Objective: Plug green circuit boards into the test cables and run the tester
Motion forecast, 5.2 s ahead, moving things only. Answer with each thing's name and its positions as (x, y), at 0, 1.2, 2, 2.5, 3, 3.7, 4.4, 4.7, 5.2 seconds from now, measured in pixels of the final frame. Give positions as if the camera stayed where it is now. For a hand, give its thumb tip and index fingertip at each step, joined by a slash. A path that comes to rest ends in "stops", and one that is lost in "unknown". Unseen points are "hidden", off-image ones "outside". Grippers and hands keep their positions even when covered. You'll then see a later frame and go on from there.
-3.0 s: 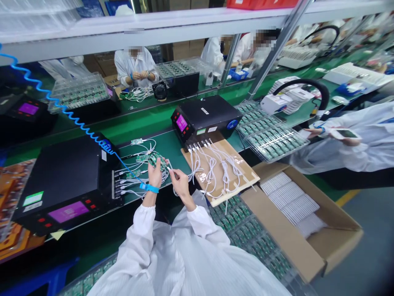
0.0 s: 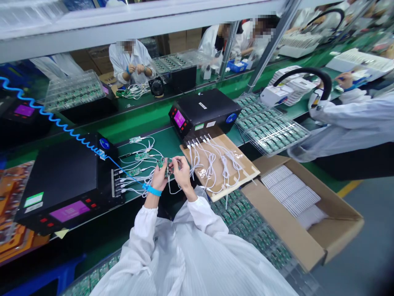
bunch of green circuit boards: (165, 165) (161, 163) (161, 160) (161, 162) (162, 164) (163, 158) (165, 152) (164, 152) (170, 155)
green circuit board: hidden hidden (167, 163) (165, 160) (174, 160) (173, 158) hidden hidden hidden
white test cable: (170, 180) (168, 178) (169, 179) (168, 178) (169, 178) (169, 179) (170, 177) (169, 175) (175, 172)
right hand: (173, 159)/(172, 160) (169, 172)/(174, 163) (166, 174)/(167, 174) (167, 171)/(167, 170) (177, 173)/(172, 170) (176, 178)/(173, 176) (175, 174)/(175, 173) (176, 171)/(176, 170) (177, 167)/(175, 166)

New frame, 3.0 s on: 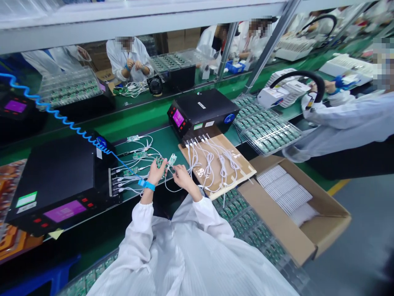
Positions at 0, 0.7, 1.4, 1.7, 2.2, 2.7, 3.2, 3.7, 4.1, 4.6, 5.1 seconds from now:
bunch of green circuit boards: (160, 163) (162, 157) (163, 152) (162, 151) (168, 154) (167, 156) (166, 157) (165, 156) (167, 157) (164, 157) (171, 159)
white test cable: (167, 178) (167, 178) (168, 176) (168, 174) (173, 171) (174, 171) (174, 171) (175, 171) (175, 170) (175, 170) hidden
right hand: (175, 172)/(170, 169) (174, 177)/(171, 175) (173, 174)/(174, 173) (175, 170)/(175, 169) (175, 166)/(174, 166) (174, 168)/(172, 166) (174, 167)/(172, 166) (175, 166)/(173, 166) (174, 166)/(173, 165) (176, 165)/(173, 164) (181, 157)/(179, 152)

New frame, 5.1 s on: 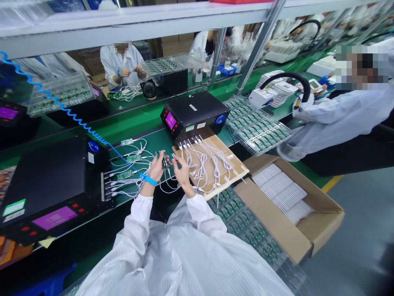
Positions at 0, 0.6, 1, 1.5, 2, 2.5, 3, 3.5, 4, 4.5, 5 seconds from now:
bunch of green circuit boards: (164, 161) (165, 160) (166, 160) (165, 162) (165, 161) (165, 160) (165, 158) (153, 153) (150, 172) (160, 182) (178, 182)
white test cable: hidden hidden hidden hidden hidden hidden hidden hidden hidden (178, 177) (194, 181)
left hand: (163, 151)/(165, 151) (169, 153)/(169, 152) (172, 154)/(172, 154) (169, 150)/(170, 152) (168, 150)/(169, 153) (171, 152)/(170, 155) (169, 148)/(169, 151) (155, 144)/(156, 147) (150, 166)/(151, 162) (160, 175)/(160, 173) (179, 176)/(179, 175)
right hand: (173, 159)/(171, 154) (173, 157)/(170, 156) (173, 157)/(169, 157) (169, 175)/(170, 175) (174, 165)/(172, 166) (173, 157)/(170, 157) (170, 172)/(171, 173) (169, 173)/(169, 176) (168, 171)/(170, 173) (181, 179)/(176, 177) (205, 190)/(194, 186)

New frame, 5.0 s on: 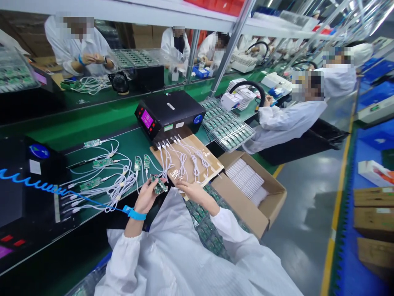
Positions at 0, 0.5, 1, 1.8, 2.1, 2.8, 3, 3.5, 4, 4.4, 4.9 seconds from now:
bunch of green circuit boards: (158, 186) (162, 182) (163, 180) (161, 178) (160, 177) (164, 175) stops
white test cable: (175, 183) (179, 182) (180, 180) (179, 178) (179, 178) (175, 170) stops
left hand: (159, 179)/(159, 178) (162, 174)/(161, 174) (163, 172)/(161, 171) (164, 175)/(158, 169) (163, 175)/(157, 170) (174, 173)/(170, 166) (172, 171)/(172, 168) (171, 171)/(172, 169) (174, 173)/(173, 171) stops
right hand: (186, 190)/(175, 187) (183, 184)/(179, 183) (183, 182)/(180, 181) (182, 180)/(178, 180) (181, 180)/(177, 179) (175, 168)/(174, 169) (174, 168)/(174, 170) (175, 169)/(174, 171) (174, 171)/(171, 172) (175, 170)/(173, 170) (174, 171)/(173, 173)

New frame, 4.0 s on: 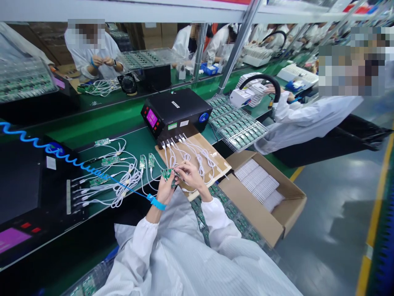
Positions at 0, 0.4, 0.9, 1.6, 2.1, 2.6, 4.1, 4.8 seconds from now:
bunch of green circuit boards: (167, 174) (166, 174) (167, 174) (161, 179) (164, 186) (161, 193) (177, 170) (175, 170)
green circuit board: hidden hidden hidden (176, 179) (178, 180) (178, 181) (187, 175) (186, 173)
white test cable: (177, 170) (178, 171) (177, 171) (191, 187) (191, 189) (190, 188) (195, 181) (194, 181)
left hand: (176, 171)/(175, 170) (178, 171)/(174, 169) (179, 171)/(175, 170) (169, 174)/(168, 174) (171, 179)/(169, 179) (161, 184)/(162, 182) (186, 166)/(185, 165) (185, 167)/(182, 167)
right hand: (176, 169)/(174, 170) (177, 169)/(175, 169) (176, 170)/(175, 172) (199, 196)/(193, 192) (210, 202)/(195, 192) (209, 199)/(195, 191) (195, 183)/(193, 181) (196, 183)/(194, 180)

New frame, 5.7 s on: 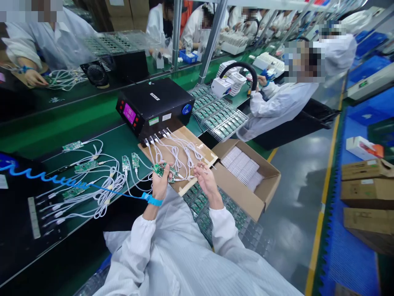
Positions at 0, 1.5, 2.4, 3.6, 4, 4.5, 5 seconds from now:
bunch of green circuit boards: (160, 169) (166, 171) (167, 171) (165, 179) (165, 179) (167, 185) (161, 184)
green circuit board: (171, 176) hidden hidden (180, 180) (181, 184) (177, 188) (170, 186)
white test cable: (181, 178) hidden hidden (191, 186) (191, 189) (189, 192) (181, 188)
white test cable: (195, 167) (180, 169) (179, 169) (207, 173) (198, 170) (198, 167) (199, 163)
left hand: (169, 164)/(165, 163) (176, 167)/(177, 170) (177, 167)/(177, 170) (174, 176)/(174, 174) (177, 180)/(178, 182) (175, 183)/(176, 186) (160, 174)/(171, 174)
right hand: (196, 168)/(197, 164) (180, 166)/(178, 167) (178, 168)/(174, 169) (206, 176)/(205, 175) (199, 172)/(200, 171) (196, 169)/(200, 167) (198, 167)/(201, 165)

